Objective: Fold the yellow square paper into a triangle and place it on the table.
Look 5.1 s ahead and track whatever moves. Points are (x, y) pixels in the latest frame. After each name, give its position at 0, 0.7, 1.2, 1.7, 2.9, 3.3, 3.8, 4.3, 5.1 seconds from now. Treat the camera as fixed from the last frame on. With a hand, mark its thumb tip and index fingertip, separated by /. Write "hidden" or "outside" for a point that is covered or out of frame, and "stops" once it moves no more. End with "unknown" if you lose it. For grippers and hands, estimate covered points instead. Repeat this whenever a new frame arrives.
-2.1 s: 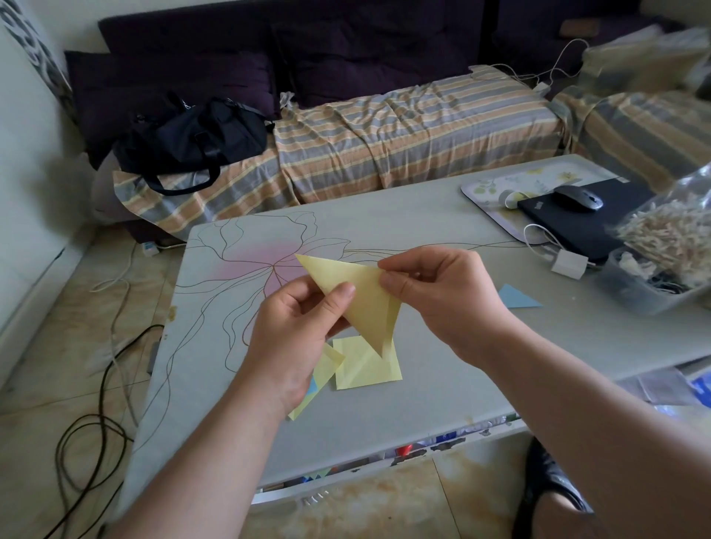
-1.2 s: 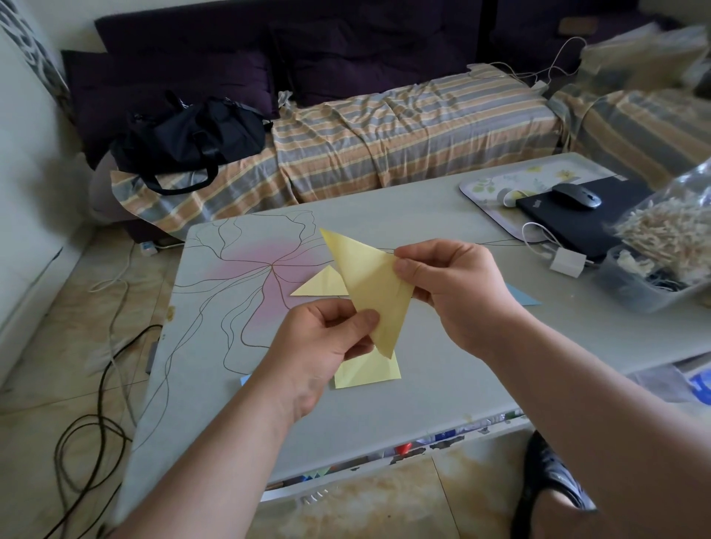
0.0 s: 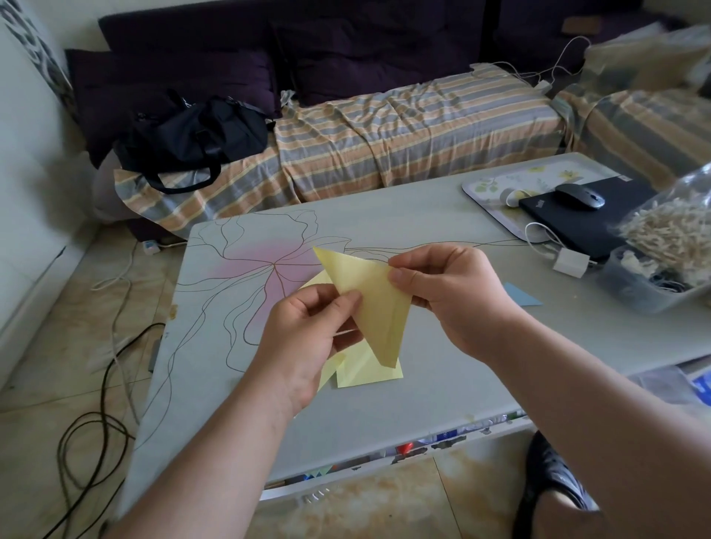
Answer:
yellow square paper: (373, 297) (368, 301) (367, 305) (374, 310) (367, 322) (365, 311) (368, 306) (364, 300) (363, 298)
left hand: (353, 297)/(357, 301) (326, 277)/(328, 284) (313, 269)/(315, 278) (298, 274)/(307, 267) (360, 317)/(363, 317) (353, 301)/(356, 304) (347, 293)/(351, 301) (341, 289)/(342, 295) (333, 286)/(334, 290)
right hand: (391, 279)/(393, 269) (385, 283)/(386, 269) (385, 285)/(381, 273) (390, 290)/(388, 280) (370, 313)/(365, 316) (374, 299)/(369, 302) (381, 290)/(379, 298) (385, 285)/(383, 294) (392, 286)/(392, 291)

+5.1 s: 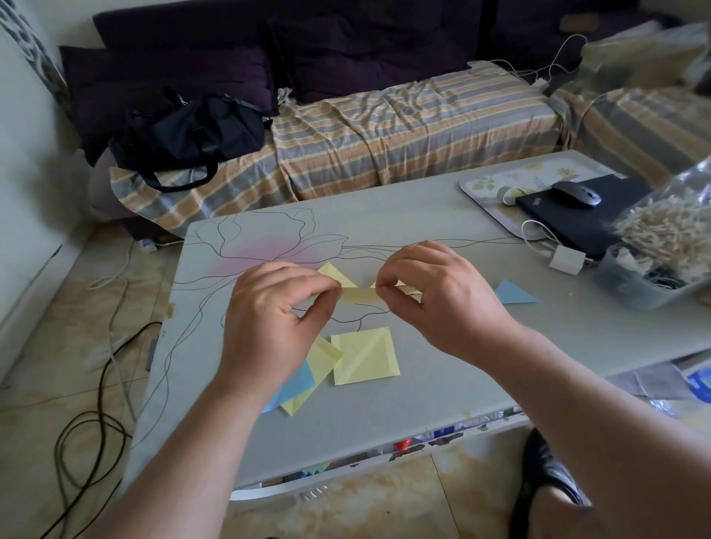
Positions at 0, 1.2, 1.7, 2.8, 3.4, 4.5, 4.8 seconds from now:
yellow square paper: (359, 296) (364, 296) (371, 310) (372, 303) (386, 288) (336, 275) (350, 283)
left hand: (329, 283)/(330, 287) (335, 292)/(340, 291) (359, 305)/(361, 306) (330, 293)/(325, 297) (297, 269)/(301, 294) (323, 290)/(328, 281) (332, 288)/(320, 263)
right hand: (388, 283)/(388, 288) (382, 296)/(382, 273) (379, 300)/(377, 302) (393, 286)/(393, 293) (408, 277)/(413, 286) (390, 284)/(388, 278) (390, 276)/(386, 244)

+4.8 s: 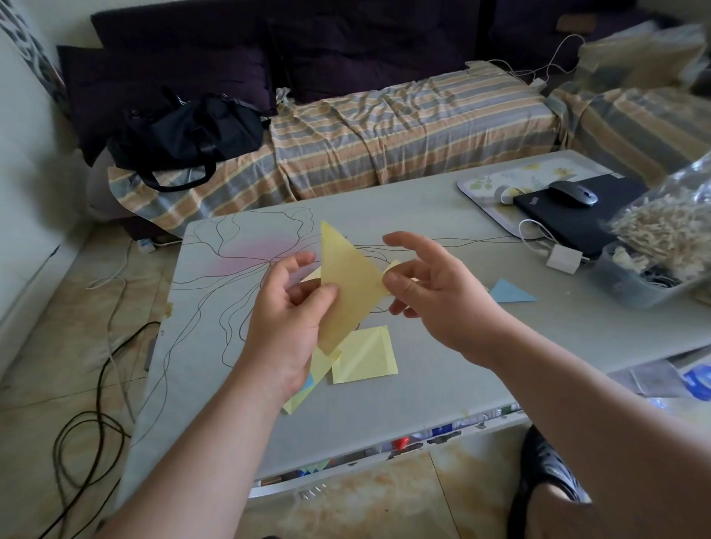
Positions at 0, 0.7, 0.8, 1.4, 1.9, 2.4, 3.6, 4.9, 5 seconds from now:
yellow square paper: (348, 282) (371, 263) (372, 258) (375, 254) (382, 251) (385, 245) (374, 255) (370, 305) (370, 307)
left hand: (331, 287)/(319, 262) (350, 293)/(344, 268) (355, 303)/(346, 268) (346, 293)/(345, 268) (351, 294)/(351, 274) (339, 292)/(331, 285) (326, 280)/(316, 275) (360, 301)/(364, 297) (360, 304)/(363, 299)
right hand: (388, 275)/(384, 243) (394, 280)/(393, 273) (397, 277)/(396, 272) (376, 295)/(377, 273) (372, 300)/(371, 280) (375, 291)/(383, 278) (380, 276)/(405, 272) (372, 295)/(370, 298) (372, 299)/(372, 302)

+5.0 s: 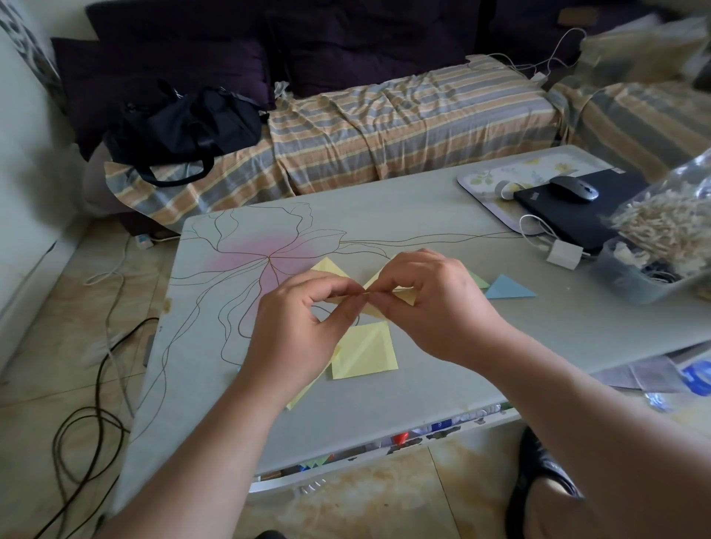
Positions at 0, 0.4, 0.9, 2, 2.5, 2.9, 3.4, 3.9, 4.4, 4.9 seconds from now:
yellow square paper: (370, 302) (373, 317) (373, 316) (381, 310) (378, 306) (354, 287) (359, 278) (360, 280) (368, 287) (349, 267)
left hand: (360, 299)/(363, 294) (355, 298)/(363, 301) (346, 294)/(353, 300) (344, 296)/(344, 290) (315, 264)/(333, 283) (321, 268)/(366, 286) (348, 308)/(357, 273) (362, 318)/(357, 257) (374, 321)/(363, 258) (328, 286)/(344, 281)
right hand: (372, 295)/(373, 297) (373, 300)/(377, 306) (381, 296)/(385, 301) (392, 297)/(402, 297) (393, 290)/(404, 294) (382, 290)/(389, 284) (385, 283)/(382, 264) (394, 305)/(385, 274) (380, 282)/(387, 265) (385, 276)/(397, 272)

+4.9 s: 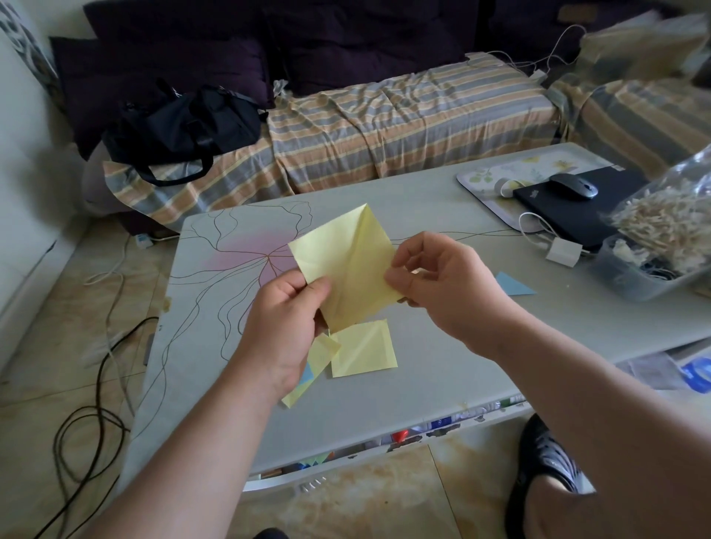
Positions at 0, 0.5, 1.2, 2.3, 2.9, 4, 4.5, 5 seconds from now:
yellow square paper: (348, 264) (346, 256) (361, 257) (368, 308) (375, 315) (371, 316) (370, 313) (365, 306)
left hand: (327, 284)/(343, 279) (328, 281)/(345, 275) (357, 292)/(360, 268) (358, 277)/(344, 263) (363, 300)/(365, 298) (348, 300)/(350, 302) (343, 295)/(345, 298) (334, 293)/(336, 297)
right hand: (384, 274)/(396, 270) (375, 296)/(382, 290) (380, 283)/(393, 268) (372, 305)/(374, 306) (372, 302)/(377, 306) (378, 298)/(381, 302) (390, 296)/(390, 300) (392, 294)/(398, 273)

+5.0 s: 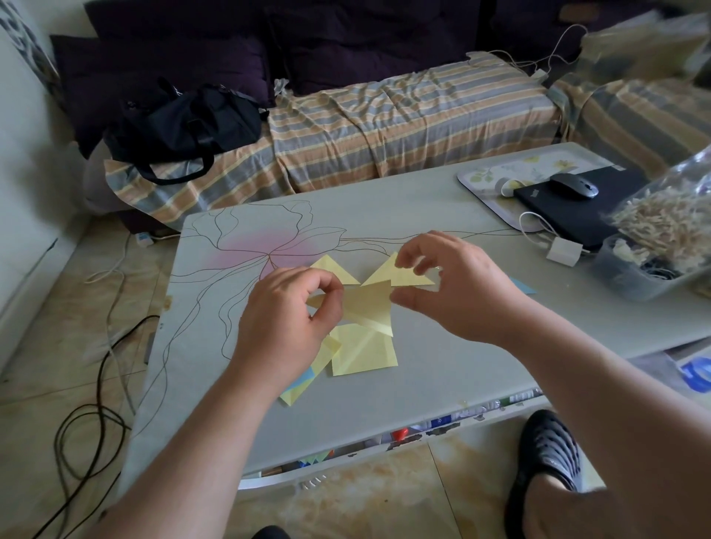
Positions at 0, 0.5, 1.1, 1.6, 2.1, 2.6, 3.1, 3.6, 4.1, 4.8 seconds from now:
yellow square paper: (366, 304) (371, 310) (369, 308) (355, 290) (320, 265) (298, 278) (301, 283) (335, 233) (331, 320) (330, 361)
left hand: (334, 291)/(337, 295) (356, 299)/(356, 304) (359, 305)/(342, 305) (342, 274)/(370, 319) (345, 297)/(343, 296) (355, 291)/(353, 281) (357, 287)/(366, 283) (235, 238)/(286, 243) (350, 302)/(346, 297) (367, 325)/(358, 302)
right hand: (392, 293)/(399, 271) (381, 298)/(384, 304) (386, 300)/(391, 304) (384, 292)/(384, 288) (384, 290)/(373, 275) (360, 307)/(356, 294) (359, 305)/(350, 287) (388, 276)/(387, 254) (372, 314)/(371, 302) (379, 322)/(370, 314)

